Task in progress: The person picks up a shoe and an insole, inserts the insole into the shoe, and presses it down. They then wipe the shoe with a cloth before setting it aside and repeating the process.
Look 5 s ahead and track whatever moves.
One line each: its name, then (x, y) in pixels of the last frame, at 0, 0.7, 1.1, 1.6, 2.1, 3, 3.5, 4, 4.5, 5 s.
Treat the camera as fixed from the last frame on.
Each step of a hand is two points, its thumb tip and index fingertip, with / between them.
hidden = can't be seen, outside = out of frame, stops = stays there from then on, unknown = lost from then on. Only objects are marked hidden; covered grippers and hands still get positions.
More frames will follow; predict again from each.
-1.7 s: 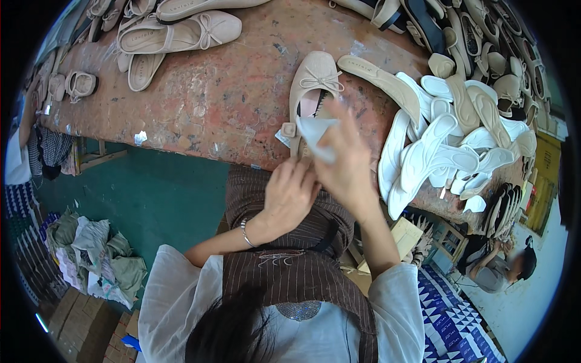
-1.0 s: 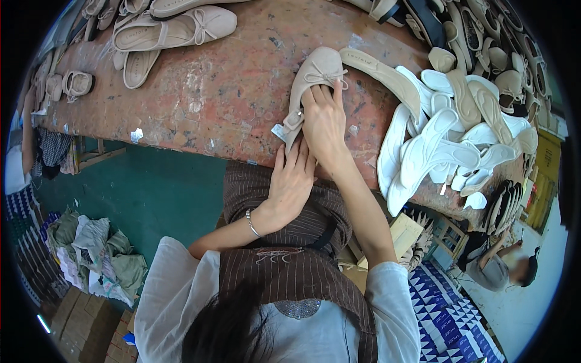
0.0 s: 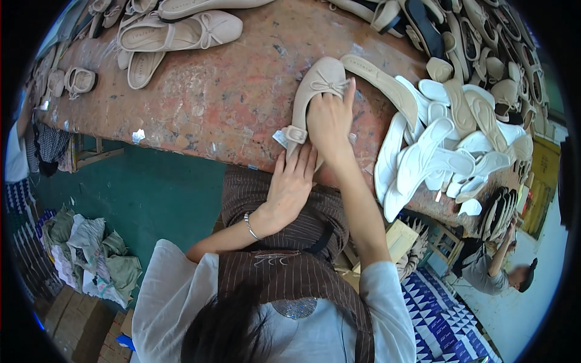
beige flat shoe with bow: hidden outside outside (281, 126) (269, 130) (266, 132) (278, 108) (288, 118) (286, 105) (291, 109)
beige and white insole: (386, 85) (398, 67) (475, 129) (374, 126) (284, 139) (278, 136) (282, 105) (293, 116) (291, 111) (288, 107)
beige and white insole: (388, 156) (388, 156) (388, 156) (388, 156) (388, 156) (388, 156) (353, 95) (391, 78) stops
left hand: (312, 181)/(310, 153) outside outside (240, 153)/(244, 147) (232, 131)/(215, 112) (225, 118)/(223, 119) (222, 126)/(220, 132) (288, 180)/(281, 168) (297, 178)/(291, 154) (296, 182)/(294, 156)
right hand: (312, 109)/(315, 101) (395, 95)/(399, 66) (469, 130)/(462, 115) (366, 145)/(373, 113) (271, 145)/(264, 135) (258, 155)/(240, 137) (341, 134)/(339, 107) (305, 101)/(313, 79) (285, 122)/(287, 95) (282, 133)/(289, 106)

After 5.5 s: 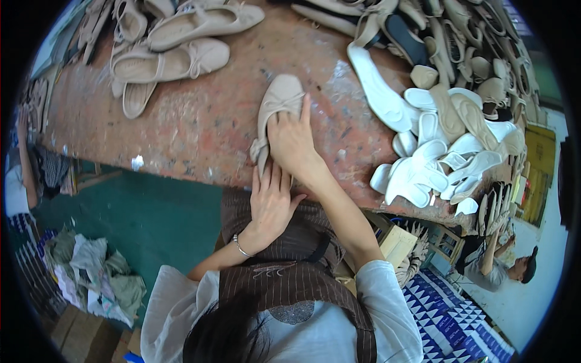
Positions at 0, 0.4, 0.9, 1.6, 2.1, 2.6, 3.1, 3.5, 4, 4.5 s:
beige flat shoe with bow: (275, 118) (88, 20) (94, 37) stops
beige flat shoe with bow: (406, 39) (406, 39) (406, 39) (407, 65) (278, 163) (271, 158) (267, 157) (268, 158) (282, 148) (315, 140)
beige and white insole: (378, 89) (371, 88) (416, 139) (393, 179) (344, 179) (285, 172) (277, 167) (284, 166) (290, 146) (312, 173)
beige flat shoe with bow: (374, 20) (374, 20) (370, 13) (363, 33) stops
left hand: (295, 192)/(283, 165) (123, 41)/(113, 42) (360, 24)/(359, 19) (391, 73)/(383, 64) (247, 185)/(252, 178) (233, 161)/(218, 141) (236, 154)/(224, 143) (234, 145)/(227, 143) (234, 155)/(229, 159) (304, 213)/(308, 185)
right hand: (278, 129)/(277, 126) (366, 98)/(380, 83) (417, 132)/(416, 110) (423, 170)/(400, 143) (334, 188)/(331, 167) (271, 178)/(266, 168) (262, 167)/(254, 161) (260, 177)/(242, 159) (299, 159)/(296, 149) (310, 190)/(308, 171)

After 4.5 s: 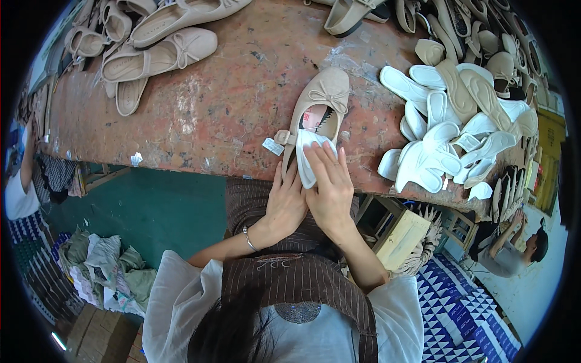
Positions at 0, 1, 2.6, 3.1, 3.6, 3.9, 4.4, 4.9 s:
beige flat shoe with bow: hidden hidden outside (290, 122) (283, 124) (282, 120) (280, 120) (281, 125)
beige and white insole: (424, 152) (424, 152) (430, 147) (442, 140) (338, 141) (302, 131) (286, 127) (289, 129)
left hand: (309, 197)/(311, 168) (309, 187)/(309, 165) outside (332, 175)/(345, 138) (250, 136)/(221, 117) (247, 135)/(224, 108) (247, 121)/(233, 111) (237, 113)/(235, 114)
right hand: (313, 173)/(308, 152) (308, 132)/(310, 109) (449, 144)/(440, 124) (486, 139)/(465, 86) (321, 144)/(311, 135) (284, 134)/(278, 126) (267, 126)/(266, 122) (276, 140)/(257, 127)

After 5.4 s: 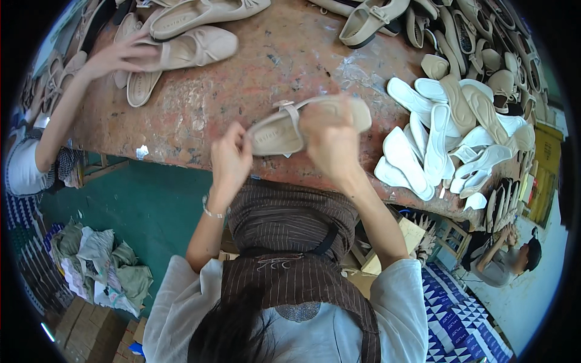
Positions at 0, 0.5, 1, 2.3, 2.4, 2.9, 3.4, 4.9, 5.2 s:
beige flat shoe with bow: (300, 127) (316, 108) (312, 104) hidden hidden hidden hidden hidden hidden
beige and white insole: (307, 125) (316, 139) hidden hidden hidden hidden hidden hidden hidden
beige flat shoe with bow: hidden hidden hidden outside outside (299, 148) (288, 146) (324, 121) (320, 111)
beige and white insole: (409, 162) (409, 162) (409, 162) (450, 155) (458, 162) (395, 168) (303, 152) (322, 154) (322, 138)
left hand: (248, 135)/(244, 141) (315, 189)/(317, 162) (315, 182)/(315, 159) outside outside (244, 155)/(239, 147) (255, 149)/(237, 126) (317, 191)/(314, 174) (318, 188)/(318, 162)
right hand: (311, 137)/(304, 122) (313, 159)/(315, 134) (316, 107)/(314, 99) (450, 182)/(459, 162) (448, 197)/(446, 160) (403, 162)/(393, 131) (287, 159)/(282, 151) (326, 163)/(326, 152) (322, 115)/(319, 103)

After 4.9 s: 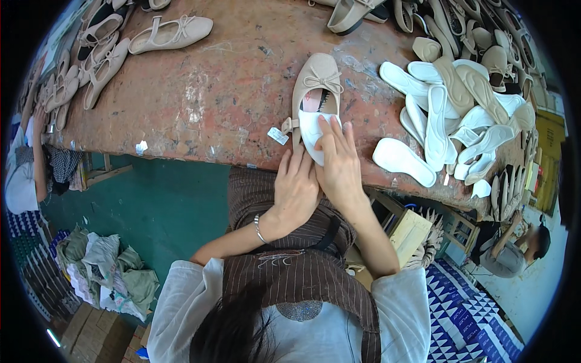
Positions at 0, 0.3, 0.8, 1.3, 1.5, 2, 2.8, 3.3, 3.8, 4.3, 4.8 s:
beige flat shoe with bow: (315, 104) (312, 97) (310, 98) (309, 84) (158, 12) (98, 30) hidden hidden hidden hidden hidden
beige and white insole: (315, 136) (314, 121) (313, 98) (311, 84) hidden hidden hidden hidden hidden hidden hidden
beige flat shoe with bow: outside outside outside outside outside outside (301, 129) (294, 127) (295, 124) (297, 126) (317, 105)
beige and white insole: (404, 162) (404, 162) (404, 162) (406, 157) (402, 162) (394, 173) (403, 117) (302, 136) (297, 129) (303, 126) (324, 112)
left hand: (316, 179)/(311, 162) (317, 178)/(315, 150) (313, 177)/(315, 157) (305, 140)/(304, 124) (175, 64)/(167, 58) outside (300, 146)/(298, 123) (258, 123)/(244, 103) (260, 117)/(251, 108) (246, 109)/(244, 112) (314, 169)/(311, 153)
right hand: (322, 148)/(320, 137) (315, 102)/(312, 91) (308, 123)/(312, 96) (377, 155)/(384, 143) (407, 174)/(425, 186) (384, 176)/(406, 172) (404, 143)/(409, 118) (295, 143)/(289, 133) (288, 134)/(282, 124) (295, 140)/(283, 124) (330, 112)/(335, 99)

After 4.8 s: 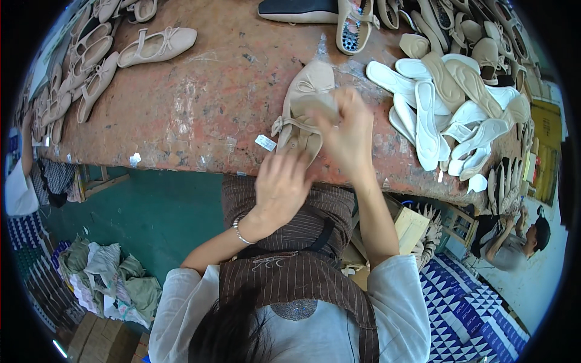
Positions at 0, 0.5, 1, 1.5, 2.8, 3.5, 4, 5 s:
beige flat shoe with bow: (304, 111) (304, 104) (309, 106) (305, 103) (107, 38) (107, 38) (107, 38) hidden
beige and white insole: (310, 118) (310, 111) (309, 104) hidden hidden hidden hidden hidden
beige flat shoe with bow: (355, 18) (355, 18) (355, 18) (355, 18) (305, 18) (300, 110) (278, 129) (260, 117)
beige and white insole: (427, 124) (427, 124) (427, 124) (427, 124) (426, 141) (365, 136) (326, 144) (276, 124)
beige flat shoe with bow: (301, 10) (301, 10) (301, 10) (301, 10) (258, 42) (211, 72) stops
left hand: (305, 174)/(301, 159) (299, 173)/(300, 150) (303, 177)/(303, 156) (302, 175)/(302, 152) (259, 73)/(243, 59) (256, 127)/(248, 117) (251, 111)/(248, 109) (240, 120)/(224, 109)
right hand: (317, 117)/(321, 104) (305, 116)/(304, 99) (299, 133)/(306, 107) (304, 110)/(309, 100) (431, 136)/(432, 118) (352, 141)/(349, 122) (312, 151)/(304, 137) (265, 130)/(257, 125)

